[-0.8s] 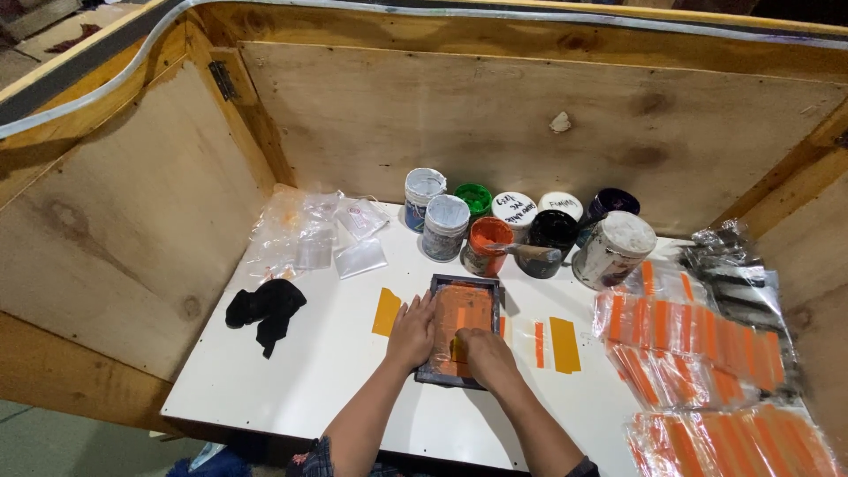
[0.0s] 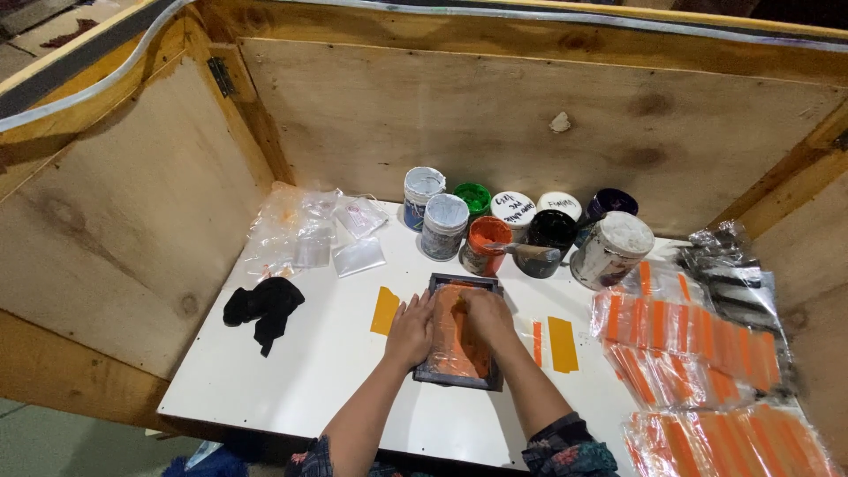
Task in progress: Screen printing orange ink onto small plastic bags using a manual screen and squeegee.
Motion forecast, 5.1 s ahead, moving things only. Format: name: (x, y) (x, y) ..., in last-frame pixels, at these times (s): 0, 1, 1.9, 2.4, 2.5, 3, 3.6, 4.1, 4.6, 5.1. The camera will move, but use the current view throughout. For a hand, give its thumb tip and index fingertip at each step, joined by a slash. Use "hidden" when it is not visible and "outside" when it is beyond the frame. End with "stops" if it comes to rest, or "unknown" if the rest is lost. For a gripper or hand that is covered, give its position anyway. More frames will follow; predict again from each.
small yellow squeegee: (462, 306) (462, 358) (458, 312) (460, 314) (458, 322) (470, 334) (451, 325) (458, 307) (464, 363) (454, 308)
right hand: (468, 302)/(463, 301) (463, 368)/(464, 365) (460, 328)/(457, 312) (471, 313)/(466, 318) (470, 320)/(465, 325) (473, 345)/(469, 345) (461, 334)/(457, 336) (465, 308)/(464, 308) (472, 363)/(473, 366) (454, 315)/(450, 308)

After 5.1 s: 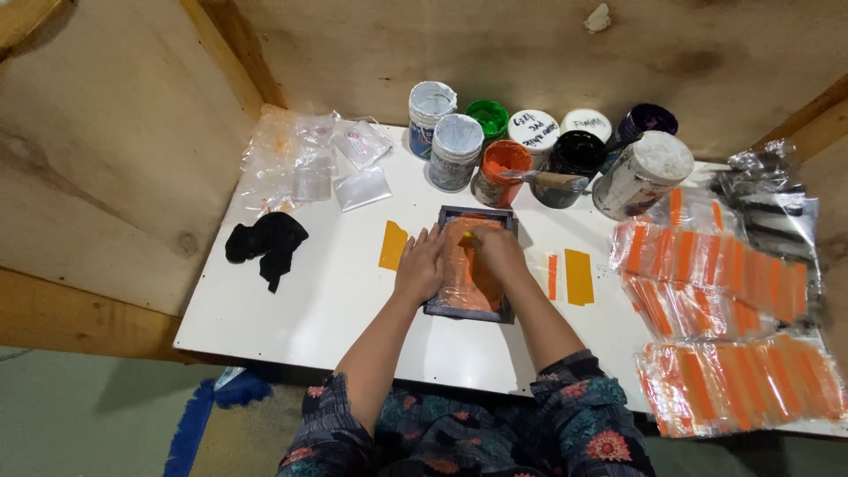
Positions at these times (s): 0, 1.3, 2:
small yellow squeegee: (468, 238) (471, 230) (465, 257)
right hand: (468, 246)/(464, 239) (476, 232)/(478, 230) (472, 273)/(481, 275)

